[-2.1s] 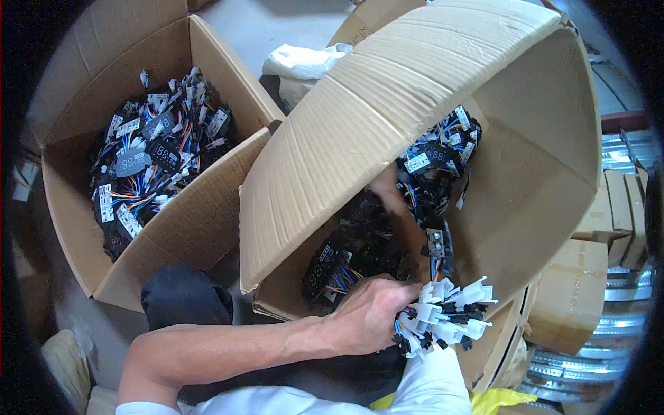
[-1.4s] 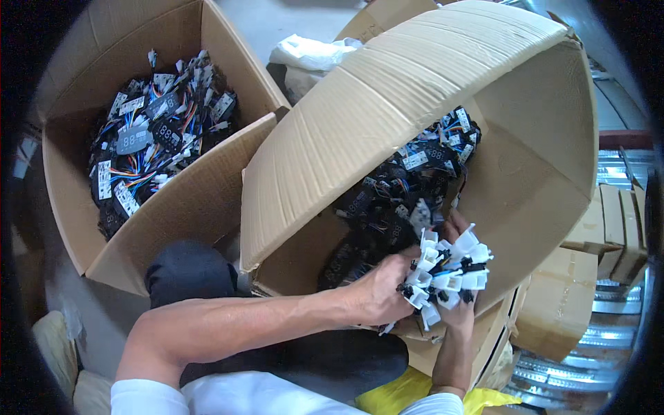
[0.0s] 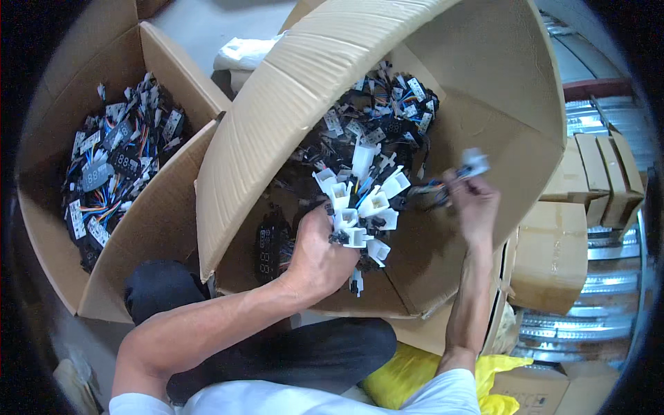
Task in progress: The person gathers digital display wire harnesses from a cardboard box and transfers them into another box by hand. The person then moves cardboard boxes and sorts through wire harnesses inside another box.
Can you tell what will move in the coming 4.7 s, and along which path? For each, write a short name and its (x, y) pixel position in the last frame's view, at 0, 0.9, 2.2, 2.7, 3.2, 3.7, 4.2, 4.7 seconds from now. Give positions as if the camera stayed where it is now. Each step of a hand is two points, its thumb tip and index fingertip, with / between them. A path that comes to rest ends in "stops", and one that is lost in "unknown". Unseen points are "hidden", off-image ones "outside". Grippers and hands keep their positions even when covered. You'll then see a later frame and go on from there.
bundle of display wire harnesses: (348, 213) (395, 285) (405, 262) hidden (43, 142) (105, 173) stops
left hand: (361, 233)/(371, 218) (375, 304)/(393, 279) (402, 293)/(423, 261) unknown
right hand: (449, 177)/(448, 178) (413, 157)/(416, 161) (445, 282)/(448, 275) (476, 216)/(467, 210) (367, 165)/(366, 159) (304, 183)/(299, 174) (268, 156)/(269, 144) (272, 128)/(272, 130)

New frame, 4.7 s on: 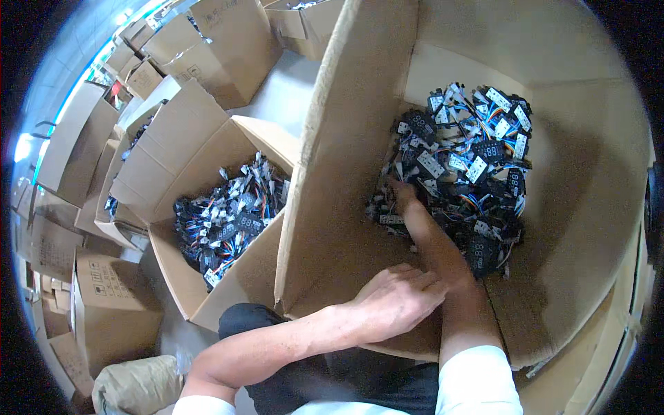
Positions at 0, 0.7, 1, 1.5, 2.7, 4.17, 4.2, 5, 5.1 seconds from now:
bundle of display wire harnesses: hidden (361, 188) (378, 212) (376, 216) (418, 238) (401, 204) (401, 202) (366, 192) (364, 192)
left hand: (425, 297)/(427, 283) (404, 225)/(386, 216) (390, 226)/(392, 238) (388, 216)/(397, 217) (413, 240)/(415, 246) (399, 221)/(403, 207) (396, 215)/(401, 213) (370, 202)/(374, 201) (369, 208)/(375, 210)
right hand: (367, 182)/(368, 184) (350, 222)/(336, 197) (440, 141)/(445, 148) (455, 138)/(460, 143) (463, 140)/(460, 131) (419, 218)/(417, 201) (421, 202)/(416, 187) (419, 244)/(418, 240) (432, 211)/(436, 207)

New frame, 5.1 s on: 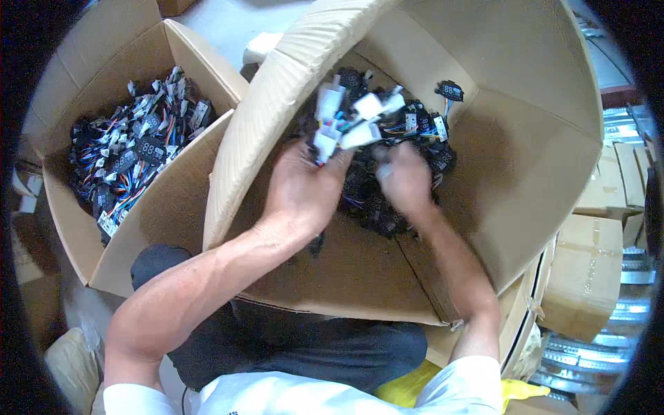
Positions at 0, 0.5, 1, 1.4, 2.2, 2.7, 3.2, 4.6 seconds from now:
bundle of display wire harnesses: (340, 133) (364, 161) (361, 145) (333, 150) (411, 222) (401, 222) (390, 205) (387, 255)
left hand: (345, 152)/(346, 155) (373, 176)/(371, 191) (381, 174)/(374, 159) (360, 176)/(357, 166) (421, 252)/(414, 213) (406, 262)/(403, 227) (396, 234)/(391, 219) (421, 303)/(409, 286)
right hand: (383, 168)/(388, 165) (393, 171)/(393, 165) (396, 177)/(401, 179) (383, 164)/(384, 171) (415, 243)/(419, 233) (399, 101)/(384, 110) (395, 132)/(398, 130) (418, 213)/(403, 199)

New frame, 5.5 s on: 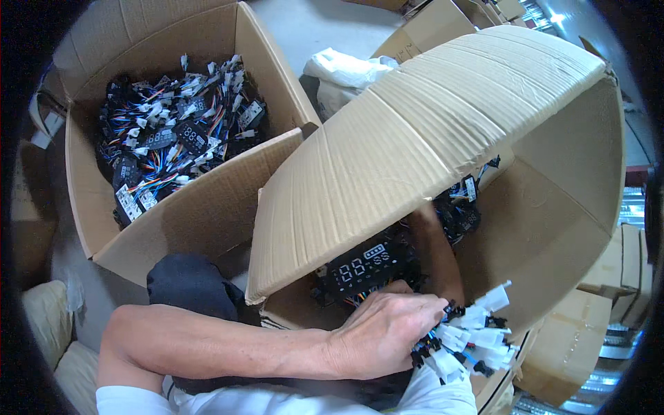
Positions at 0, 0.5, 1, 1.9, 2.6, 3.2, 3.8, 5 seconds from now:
bundle of display wire harnesses: (420, 311) (433, 292) (430, 312) (415, 256) (396, 318) (366, 328) (386, 312) (459, 298)
left hand: (418, 344)/(426, 326) (440, 315)/(445, 285) (427, 340)/(445, 317) (429, 294)/(433, 258) (428, 360)/(437, 343) (411, 378)/(416, 371) (417, 341)/(428, 319) (473, 354)/(507, 305)
right hand: (427, 143)/(426, 139) (480, 260)/(476, 259) (448, 180)/(444, 170) (497, 192)/(501, 192) (465, 227)/(462, 220) (448, 226)/(451, 226) (442, 280)/(442, 272) (490, 287)/(491, 277)

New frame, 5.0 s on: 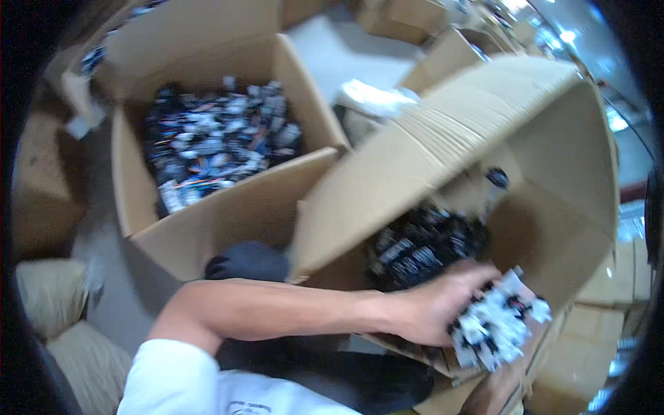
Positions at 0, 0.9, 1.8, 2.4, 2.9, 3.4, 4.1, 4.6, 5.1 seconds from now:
bundle of display wire harnesses: (467, 301) (211, 54) (259, 106) stops
bundle of display wire harnesses: hidden hidden hidden (467, 207) (462, 245) (429, 228) (422, 271) (424, 276) (418, 254)
left hand: (476, 337)/(504, 290) (218, 27)/(222, 31) (431, 347)/(429, 341) (436, 326)/(432, 319) (447, 302)/(475, 285) (444, 231)/(434, 243) (441, 283)/(447, 264) (441, 285)/(436, 266) (432, 258)/(432, 250)
right hand: (492, 283)/(493, 275) (462, 254)/(458, 248) (355, 205)/(357, 198) (450, 204)/(451, 207) (482, 240)/(466, 240) (460, 282)/(460, 279) (429, 302)/(427, 295) (396, 186)/(400, 181) (462, 214)/(460, 217)

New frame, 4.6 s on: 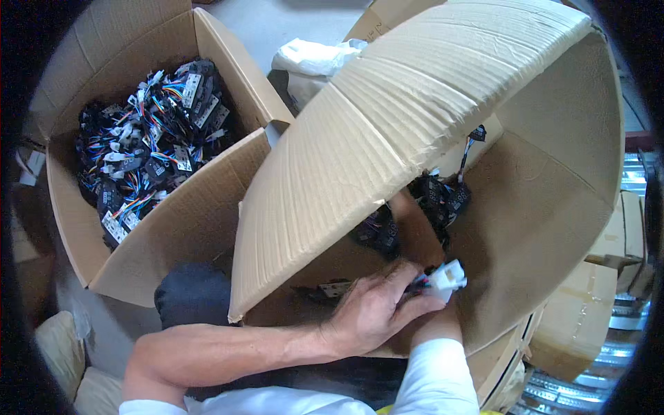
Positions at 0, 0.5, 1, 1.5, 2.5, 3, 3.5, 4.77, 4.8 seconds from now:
bundle of display wire harnesses: (410, 285) (400, 257) (412, 283) (404, 289) (418, 308) (432, 311) (420, 308) (397, 260) (396, 253)
left hand: (431, 296)/(424, 271) (418, 263)/(418, 249) (422, 292)/(435, 266) (427, 316)/(431, 288) (422, 326)/(428, 296) (426, 337)/(438, 298) (418, 327)/(435, 292) (431, 304)/(427, 274) (431, 291)/(423, 270)
right hand: (370, 157)/(375, 150) (452, 190)/(449, 192) (416, 299)/(423, 284) (329, 166)/(343, 146) (343, 194)/(345, 186) (429, 185)/(435, 184) (507, 225)/(515, 224) (428, 234)/(433, 226) (419, 263)/(425, 249)

